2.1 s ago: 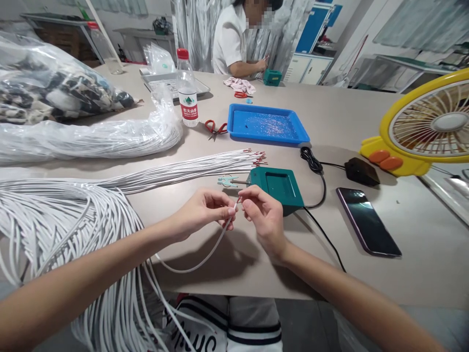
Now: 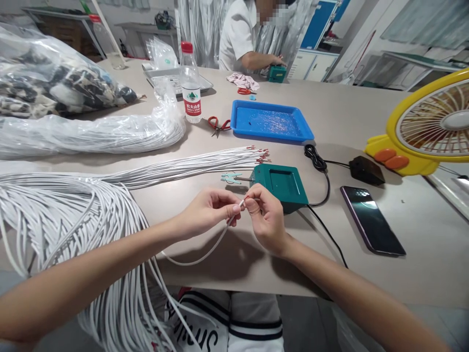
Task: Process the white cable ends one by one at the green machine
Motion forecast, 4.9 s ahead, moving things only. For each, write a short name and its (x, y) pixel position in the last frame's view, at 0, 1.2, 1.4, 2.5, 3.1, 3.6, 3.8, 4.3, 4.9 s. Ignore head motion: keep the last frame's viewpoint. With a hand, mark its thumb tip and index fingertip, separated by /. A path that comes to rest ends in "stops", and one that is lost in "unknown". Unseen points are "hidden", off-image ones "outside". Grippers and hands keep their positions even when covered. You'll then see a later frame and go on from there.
left hand: (249, 208)/(242, 215) (248, 213)/(235, 218) (248, 212)/(235, 216) (247, 210)/(239, 214) (246, 208)/(237, 215) (247, 209)/(239, 215) (246, 208)/(240, 218) (242, 207)/(238, 219) (243, 198)/(235, 208)
right hand: (247, 199)/(246, 207) (242, 204)/(240, 196) (245, 203)/(243, 201) (252, 198)/(253, 183) (257, 198)/(255, 185) (242, 197)/(243, 206) (243, 197)/(243, 207) (241, 198)/(242, 206) (243, 197)/(241, 189)

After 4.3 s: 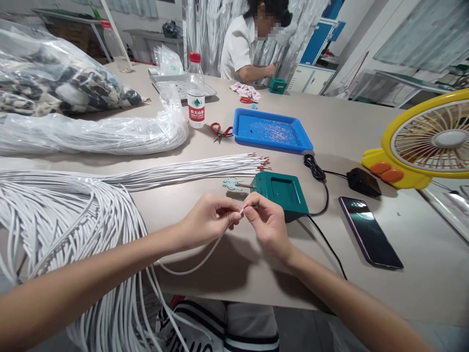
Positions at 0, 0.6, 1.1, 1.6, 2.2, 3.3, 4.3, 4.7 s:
white cable: (202, 265) (196, 268) (202, 271) (193, 250) (196, 247) (190, 249) (180, 259) (183, 253)
left hand: (243, 213)/(239, 226) (246, 205)/(237, 215) (249, 217)/(241, 228) (222, 181)/(220, 188) (219, 184)/(223, 176) (217, 189)/(220, 184) (234, 200)/(227, 204) (238, 205)/(228, 215)
right hand: (244, 204)/(243, 213) (245, 204)/(243, 196) (247, 211)/(240, 212) (245, 193)/(241, 186) (238, 187)/(244, 186) (246, 175)/(241, 175) (228, 198)/(229, 194) (233, 201)/(233, 205)

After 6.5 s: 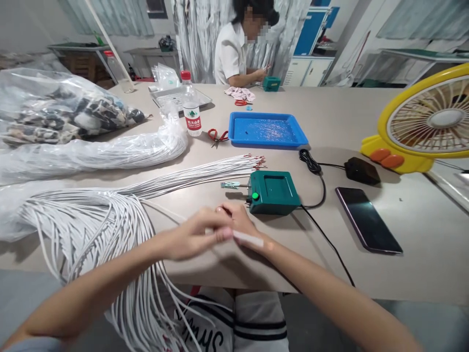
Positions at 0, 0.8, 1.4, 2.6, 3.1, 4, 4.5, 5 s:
white cable: (170, 215) (191, 244) (193, 240) stops
left hand: (237, 231)/(235, 245) (235, 206)/(229, 212) (230, 210)/(228, 210) (230, 209)/(227, 211) (231, 209)/(226, 214) (230, 207)/(227, 210) (231, 209)/(230, 210) (230, 204)/(226, 204)
right hand: (218, 209)/(217, 218) (231, 197)/(227, 202) (229, 199)/(230, 190) (228, 199)/(230, 189) (230, 200)/(228, 191) (238, 199)/(233, 192) (232, 198)/(231, 204) (237, 197)/(235, 204)

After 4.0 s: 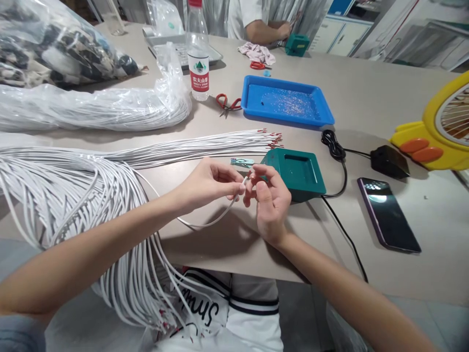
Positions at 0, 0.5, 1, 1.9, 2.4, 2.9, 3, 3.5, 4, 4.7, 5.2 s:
white cable: (204, 226) (203, 228) (202, 226) (198, 227) (200, 226) (199, 225) (199, 225) (197, 223) (196, 229) (193, 218) (190, 226)
left hand: (247, 190)/(243, 193) (248, 193)/(246, 194) (249, 186)/(243, 186) (254, 193)/(239, 191) (254, 190)/(241, 189) (253, 190)/(242, 189) (252, 189)/(242, 189) (249, 188)/(241, 187) (249, 186)/(246, 194) (228, 179)/(235, 186) (244, 180)/(238, 186)
right hand: (260, 181)/(253, 171) (250, 179)/(248, 187) (257, 178)/(253, 186) (249, 182)/(246, 176) (248, 180)/(250, 166) (249, 180)/(249, 179) (249, 179)/(250, 182) (256, 180)/(249, 173) (251, 175)/(249, 185) (243, 178)/(246, 186) (252, 176)/(244, 164)

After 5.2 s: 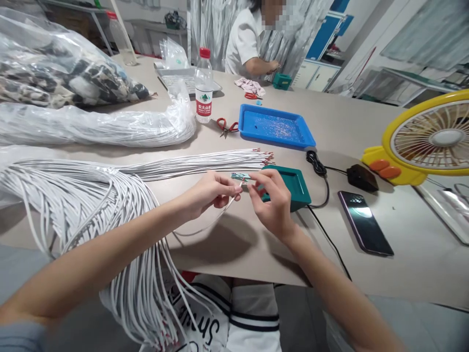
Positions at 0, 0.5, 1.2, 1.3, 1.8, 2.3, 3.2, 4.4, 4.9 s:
white cable: (201, 230) (202, 231) (199, 222) (200, 221) (201, 224) (201, 225) (199, 226) (196, 249) (187, 249)
left hand: (247, 190)/(241, 195) (247, 195)/(239, 200) (226, 172)/(231, 172) (228, 173)/(232, 168) (231, 179)/(236, 169) (230, 182)/(233, 176) (228, 183)/(232, 176) (255, 217)/(244, 222) (250, 206)/(247, 208)
right hand: (252, 187)/(246, 177) (249, 192)/(240, 193) (257, 179)/(253, 180) (261, 172)/(257, 165) (245, 183)/(249, 179) (248, 181)/(251, 182) (252, 169)/(251, 173) (290, 209)/(285, 217) (351, 224)/(381, 209)

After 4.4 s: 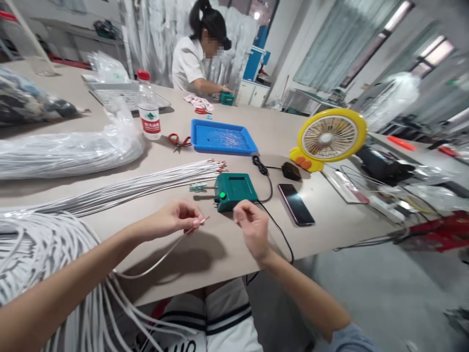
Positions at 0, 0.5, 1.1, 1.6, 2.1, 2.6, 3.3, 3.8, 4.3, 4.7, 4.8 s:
white cable: (152, 268) (142, 272) (143, 270) (147, 269) (149, 267) (148, 260) (139, 270) (169, 287) stops
left hand: (209, 221)/(202, 228) (203, 212)/(202, 214) (202, 210)/(202, 212) (198, 202)/(195, 205) (195, 198)/(191, 202) (188, 189)/(189, 187) (194, 194)/(192, 197) (218, 280)/(242, 273) (167, 184)/(169, 188) (157, 187)/(153, 189) (153, 184)/(153, 185)
right hand: (237, 207)/(236, 214) (290, 206)/(305, 190) (306, 204)/(308, 196) (304, 211)/(307, 196) (311, 219)/(312, 198) (306, 205)/(310, 194) (291, 194)/(288, 189) (206, 213)/(197, 223) (206, 208)/(196, 213) (203, 213)/(193, 221) (201, 214)/(192, 223)

